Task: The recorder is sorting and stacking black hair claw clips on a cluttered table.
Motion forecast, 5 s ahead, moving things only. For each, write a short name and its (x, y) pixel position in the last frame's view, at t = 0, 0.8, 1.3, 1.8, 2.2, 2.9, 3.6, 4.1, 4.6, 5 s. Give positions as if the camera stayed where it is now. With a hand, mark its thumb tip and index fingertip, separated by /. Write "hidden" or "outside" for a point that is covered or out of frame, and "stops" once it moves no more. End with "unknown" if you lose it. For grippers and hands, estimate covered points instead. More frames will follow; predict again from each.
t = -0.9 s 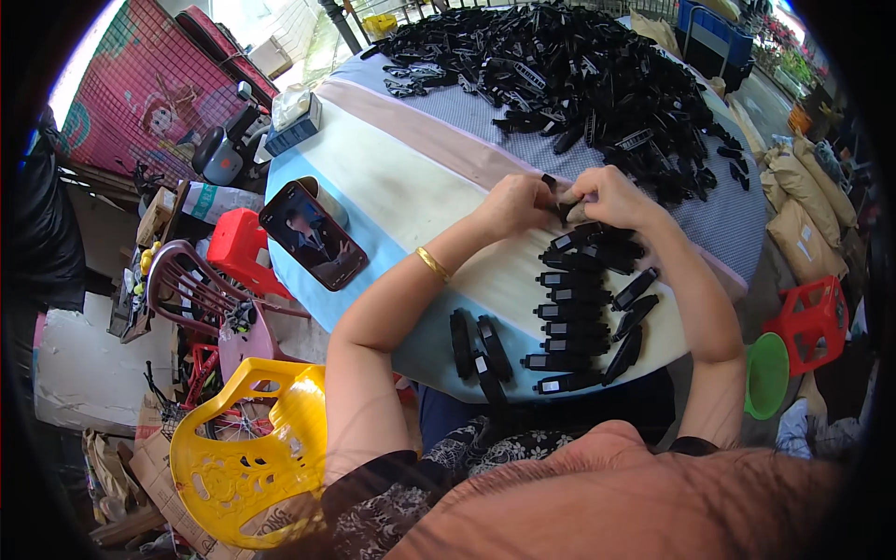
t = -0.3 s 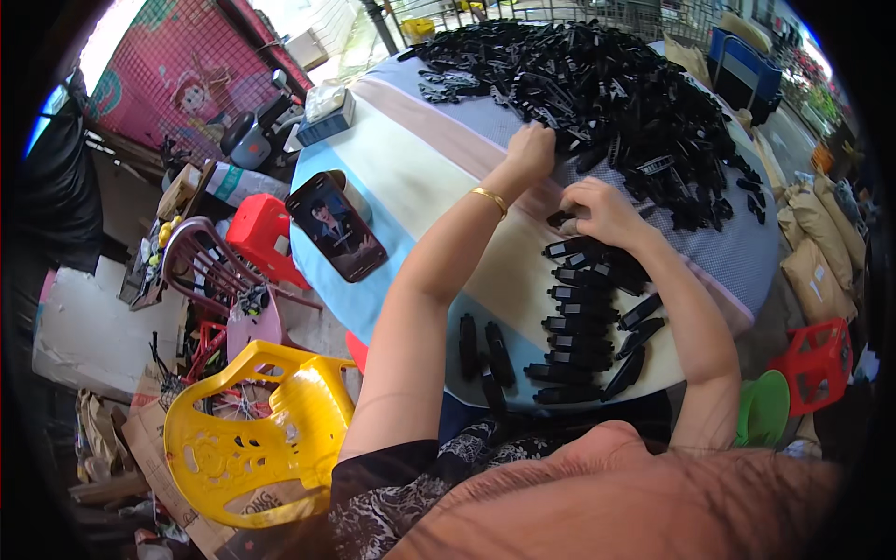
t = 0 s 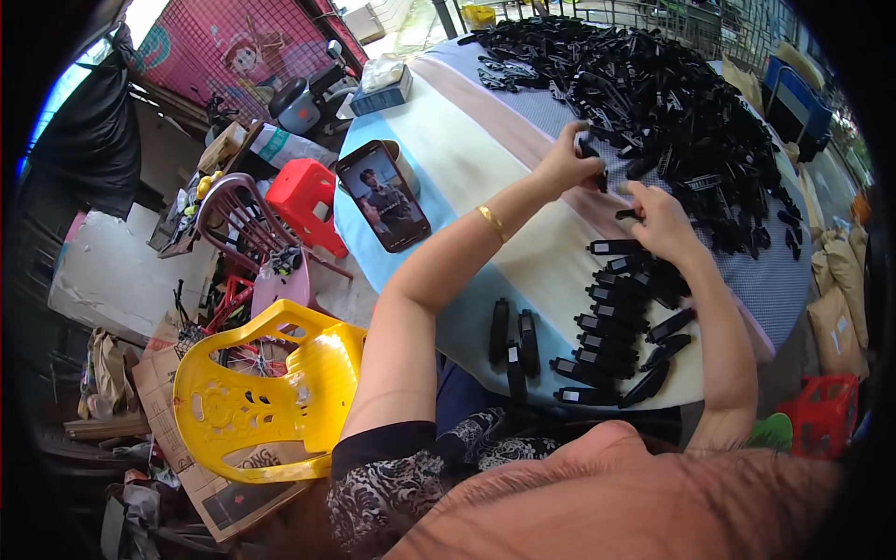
black hair clip: (594, 162) (586, 267) stops
black hair clip: hidden (623, 221) (623, 228) (621, 252) stops
black hair clip: hidden hidden hidden hidden hidden hidden hidden (636, 152) (630, 163) (627, 211)
small black clip part: (629, 214) (654, 221) hidden hidden hidden hidden hidden hidden hidden hidden
small black clip part: hidden hidden hidden hidden hidden hidden hidden hidden (685, 207) (661, 192)
left hand: (601, 164)/(586, 137) (605, 229)/(602, 215) (600, 238)/(605, 229) (635, 168)/(626, 161) (606, 233)/(609, 219) (607, 231)/(611, 216) (611, 233)/(611, 220) (626, 164)/(636, 151) (609, 169)/(619, 156) (606, 213)/(614, 199)
right hand: (631, 225)/(626, 197) (657, 226)/(648, 216) (638, 236)/(634, 228) (674, 191)/(674, 182) (667, 189)/(663, 171) (664, 245)/(644, 228) (645, 230)/(640, 221) (673, 205)/(676, 195) (692, 211)/(681, 201) (673, 195)/(665, 181)

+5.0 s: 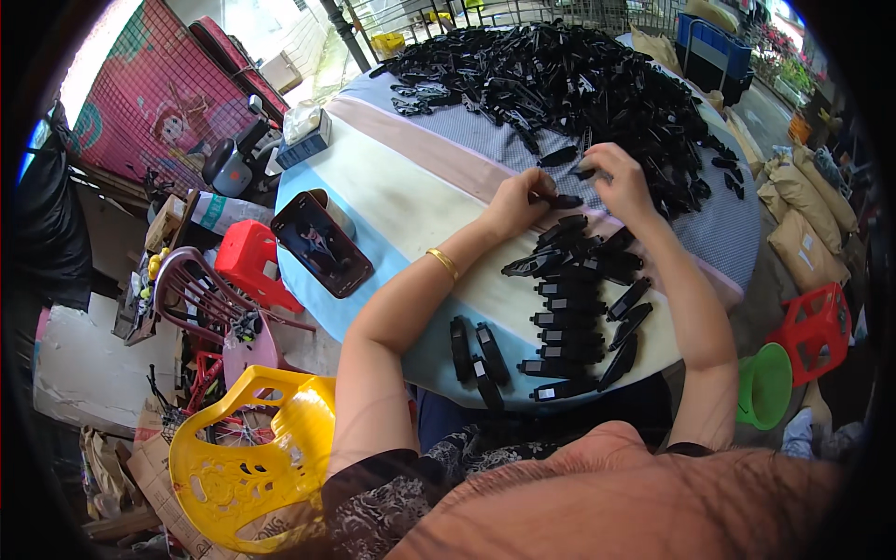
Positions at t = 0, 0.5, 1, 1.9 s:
black hair clip: (559, 200) (562, 207) (563, 213) (564, 225)
small black clip part: (587, 174) (582, 193) hidden hidden
left hand: (539, 208)/(543, 193) (553, 219)/(560, 205) (531, 202)/(534, 187) (546, 232)/(547, 224)
right hand: (599, 173)/(587, 162) (584, 201)/(578, 188) (577, 191)/(567, 170) (625, 186)/(618, 174)

